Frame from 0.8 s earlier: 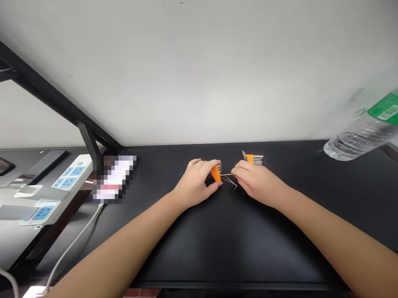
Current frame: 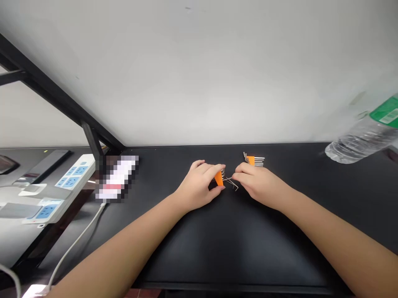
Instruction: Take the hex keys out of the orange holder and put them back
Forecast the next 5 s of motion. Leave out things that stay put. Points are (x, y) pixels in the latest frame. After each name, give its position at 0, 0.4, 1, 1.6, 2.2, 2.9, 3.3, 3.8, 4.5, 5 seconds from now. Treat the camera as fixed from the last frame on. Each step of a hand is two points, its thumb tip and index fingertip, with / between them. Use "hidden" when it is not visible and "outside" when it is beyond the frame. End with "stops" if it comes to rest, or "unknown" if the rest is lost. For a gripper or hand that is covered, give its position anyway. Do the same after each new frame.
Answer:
smallest silver hex key: (230, 184) (230, 184) (230, 184) (230, 184) (230, 184) (230, 184) (230, 184) (235, 192) (227, 181) (228, 182)
right hand: (243, 178)/(236, 184) (235, 184)/(226, 187) (238, 184)/(239, 184) (243, 183)/(243, 186) (240, 181)/(238, 186) (231, 184)/(228, 188) (235, 180)/(235, 178) (247, 189)/(247, 193) (239, 182)/(240, 187) (241, 182)/(240, 186)

